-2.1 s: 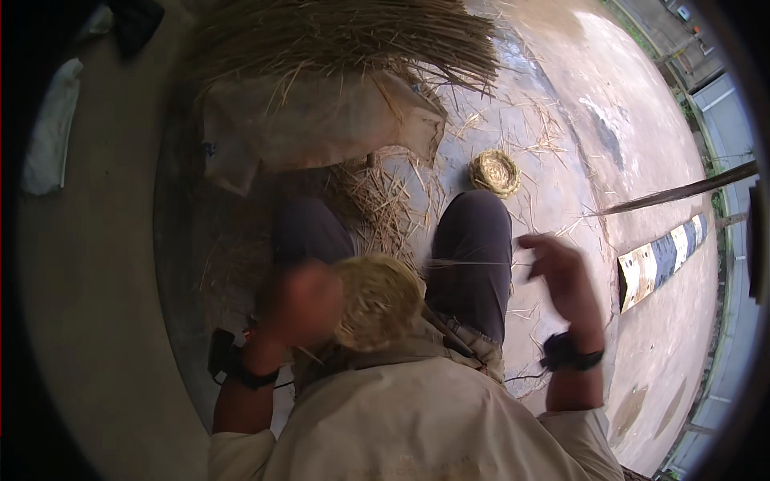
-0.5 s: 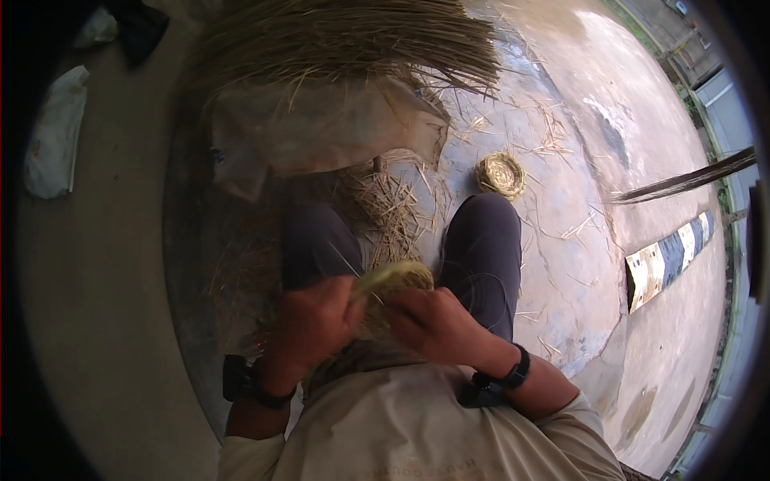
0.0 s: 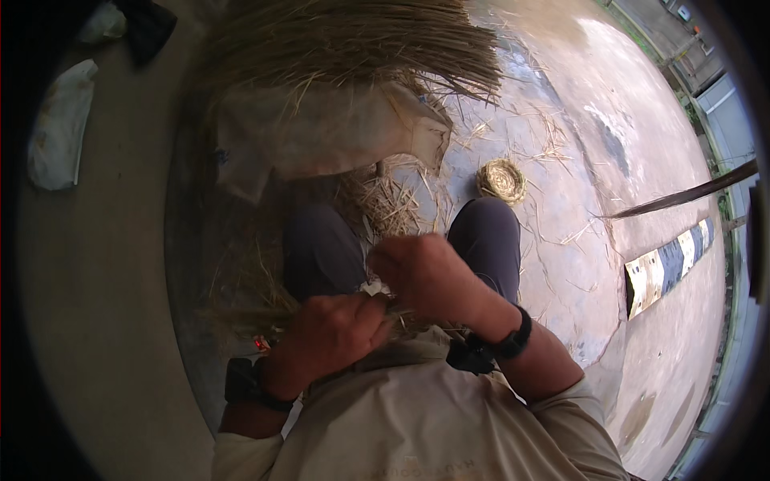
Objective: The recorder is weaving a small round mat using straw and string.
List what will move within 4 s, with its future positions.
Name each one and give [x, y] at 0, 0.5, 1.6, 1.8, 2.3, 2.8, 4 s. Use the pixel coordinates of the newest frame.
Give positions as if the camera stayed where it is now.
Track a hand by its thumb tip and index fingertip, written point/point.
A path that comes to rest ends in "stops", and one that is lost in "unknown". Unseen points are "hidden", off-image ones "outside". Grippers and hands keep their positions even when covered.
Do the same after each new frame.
round woven straw mat: [403, 319] [309, 291] [397, 336] [399, 337] [398, 343] [403, 347] [368, 293]
thin white string: [464, 275] [441, 270] [502, 237] [430, 271] [515, 263] [479, 247] [493, 298]
long metal needle: [365, 267] hidden hidden hidden hidden hidden [382, 315]
left hand: [386, 326]/[378, 315] [275, 287]/[268, 272] [376, 313]/[389, 283] [381, 314]/[392, 287] [359, 323]/[360, 308] [377, 322]/[376, 304] [332, 285]/[326, 284]
right hand: [379, 264]/[383, 263] [611, 211]/[584, 202] [460, 274]/[437, 282] [443, 216]/[425, 237] [417, 317]/[421, 306] [389, 327]/[368, 307] [414, 341]/[407, 330]

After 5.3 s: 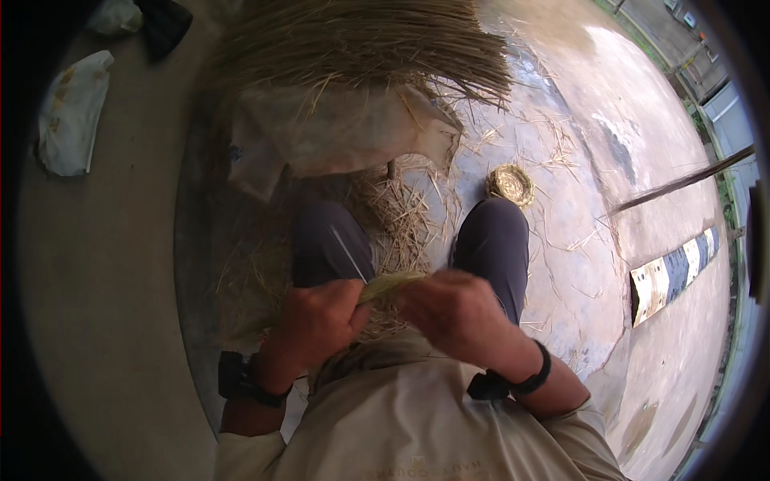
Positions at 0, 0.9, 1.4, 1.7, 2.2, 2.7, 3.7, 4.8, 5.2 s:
round woven straw mat: [385, 301] [256, 288] [369, 330] [390, 331] [395, 330] [398, 334] [408, 311] [398, 297] [403, 293]
thin white string: hidden [450, 263] [417, 267] [434, 287] [430, 268] [443, 276] [471, 294] [488, 291] [495, 294]
long metal needle: [348, 253] hidden hidden hidden hidden [428, 295] [384, 405] [407, 312] [405, 313]
left hand: [365, 306]/[360, 291] [227, 286]/[219, 281] [341, 313]/[336, 300] [360, 314]/[358, 300] [378, 309]/[364, 299] [359, 310]/[354, 305] [380, 299]/[376, 292] [366, 287]/[358, 281] [373, 290]/[366, 282]
right hand: [404, 310]/[407, 304] [644, 211]/[633, 189] [461, 285]/[443, 255] [452, 316]/[441, 306] [453, 214]/[437, 231] [416, 306]/[421, 307] [391, 383]/[368, 377] [421, 326]/[415, 319] [416, 326]/[411, 318]

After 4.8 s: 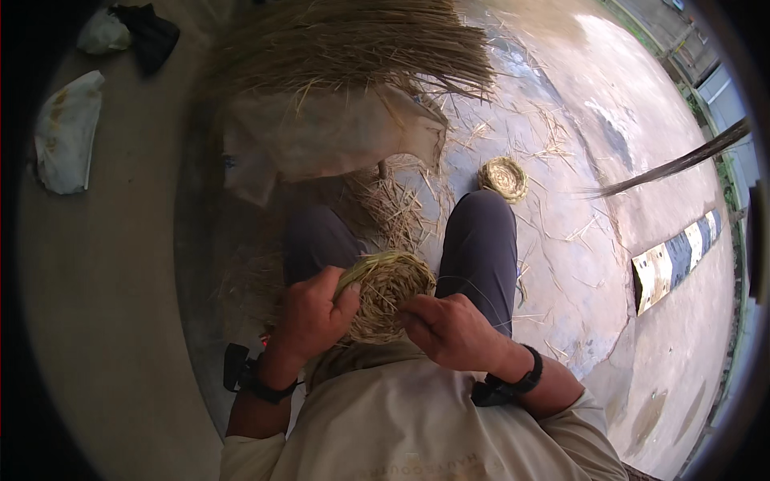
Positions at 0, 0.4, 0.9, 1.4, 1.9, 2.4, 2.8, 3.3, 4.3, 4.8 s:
round woven straw mat: [385, 295] [390, 290] [391, 291] [401, 319] [307, 289] [345, 318] [390, 324] [393, 325] [403, 304] [361, 287]
thin white string: [475, 285] [483, 288] [475, 287] [467, 273] [459, 259] [466, 274] [500, 263] [421, 261] [472, 271] [469, 275]
long metal needle: [395, 309] [392, 310] [360, 264] [363, 267] [395, 275] [423, 282] [442, 287] [419, 316] [351, 396] [371, 347]
left hand: [353, 285]/[345, 280] [360, 288]/[353, 280] [364, 296]/[357, 289] [386, 320]/[376, 312] [276, 286]/[267, 280] [313, 303]/[308, 291] [374, 299]/[394, 267] [377, 299]/[393, 277] [369, 301]/[369, 285] [326, 274]/[324, 277]
right hand: [408, 323]/[403, 315] [403, 323]/[399, 315] [385, 316]/[388, 314] [377, 256]/[381, 255] [598, 189]/[581, 182] [525, 250]/[513, 231] [457, 311]/[449, 304] [432, 224]/[421, 246] [362, 378]/[342, 370] [556, 238]/[542, 235]

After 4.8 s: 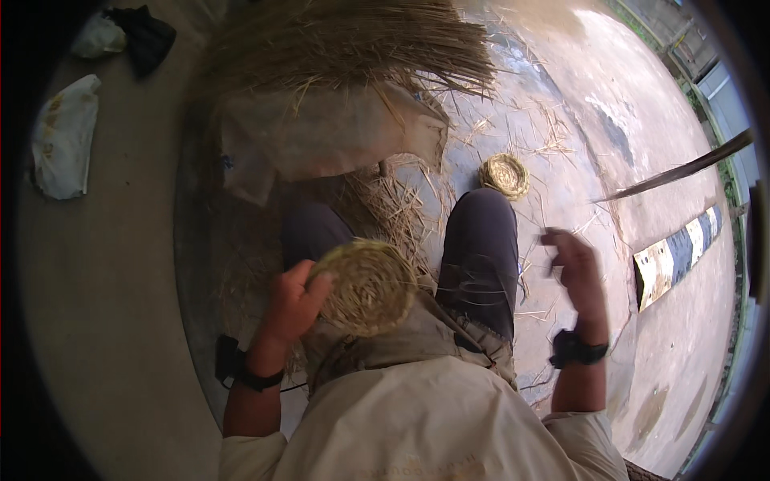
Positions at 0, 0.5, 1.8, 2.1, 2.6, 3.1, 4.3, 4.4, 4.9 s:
round woven straw mat: [363, 287] [388, 285] [402, 296] [414, 302] [374, 299] [291, 310] [399, 324] [398, 325] [412, 327]
thin white string: [472, 274] [487, 296] hidden hidden hidden [534, 246] hidden hidden [506, 207]
long metal needle: [374, 349] [390, 304] hidden hidden hidden hidden [404, 268] [404, 269] hidden
left hand: [328, 275]/[326, 278] [349, 281]/[343, 276] [381, 302]/[372, 301] [403, 307]/[392, 306] [350, 302]/[338, 301] [264, 304]/[251, 303] [361, 302]/[364, 282] [357, 303]/[359, 286] [379, 306]/[374, 297]
right hand: [558, 237]/[544, 233] [415, 325]/[408, 314] [419, 300]/[421, 297] [402, 266]/[400, 264] [532, 200]/[509, 195] [620, 230]/[613, 220] [418, 295]/[423, 287] [418, 295]/[425, 288] [480, 230]/[462, 238]

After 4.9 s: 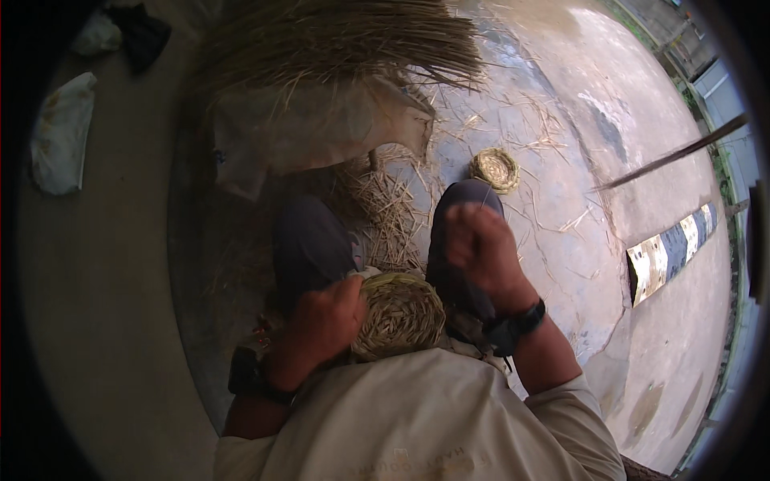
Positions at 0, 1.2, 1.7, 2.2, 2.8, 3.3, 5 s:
round woven straw mat: [396, 317] [324, 261] [369, 284] [377, 274] [378, 268] [398, 306] [385, 320]
thin white string: [486, 195] [476, 266] [486, 306] [472, 274] [471, 249] [477, 212] [414, 249]
long metal needle: hidden hidden [373, 296] [353, 270] [330, 241] [361, 254] hidden
left hand: [362, 296]/[357, 287] [292, 253]/[288, 244] [333, 273]/[329, 263] [341, 275]/[334, 263] [345, 275]/[338, 257] [375, 299]/[373, 295] [361, 294]/[374, 268]
right hand: [460, 218]/[442, 227] [606, 250]/[598, 239] [386, 312]/[382, 300] [375, 309]/[377, 302] [373, 297]/[375, 299] [380, 237]/[387, 235] [444, 191]/[418, 213]

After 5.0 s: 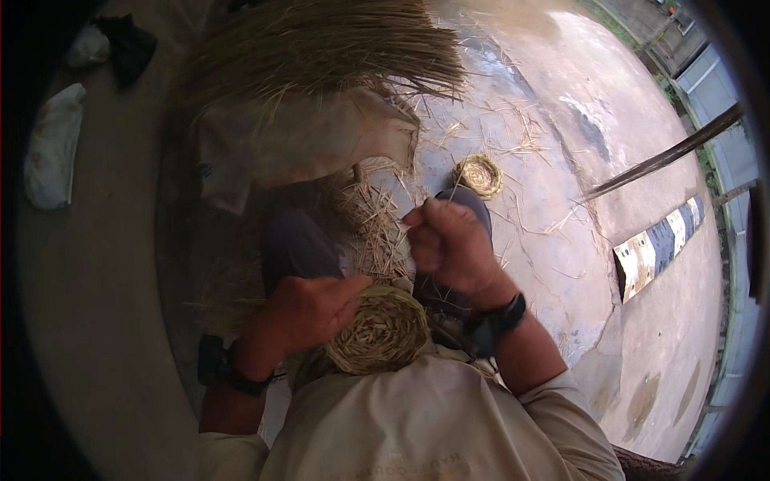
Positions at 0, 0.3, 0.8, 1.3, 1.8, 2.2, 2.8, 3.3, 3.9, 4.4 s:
round woven straw mat: [377, 329] [371, 332] [401, 314] [403, 305] [419, 285] [418, 289] [414, 291] [416, 289] [412, 289] [411, 293]
small bunch of straw strands: hidden hidden hidden hidden hidden [352, 54] [356, 55] [363, 65] [378, 78] [368, 116]
left hand: [352, 304]/[363, 279] [348, 302]/[356, 272] [309, 211]/[309, 182] [349, 56]/[347, 48] [343, 54]/[347, 36] [328, 60]/[331, 48] [341, 74]/[356, 54] [350, 74]/[356, 64] [354, 75]/[379, 63] [352, 113]/[371, 109]
right hand: [431, 201]/[406, 224] [371, 300]/[359, 276] [400, 282]/[399, 274] [397, 270]/[400, 269] [414, 258]/[418, 260] [411, 260]/[415, 262] [408, 261]/[413, 262] [413, 259]/[415, 258] [405, 259]/[408, 260] [402, 259]/[407, 260]

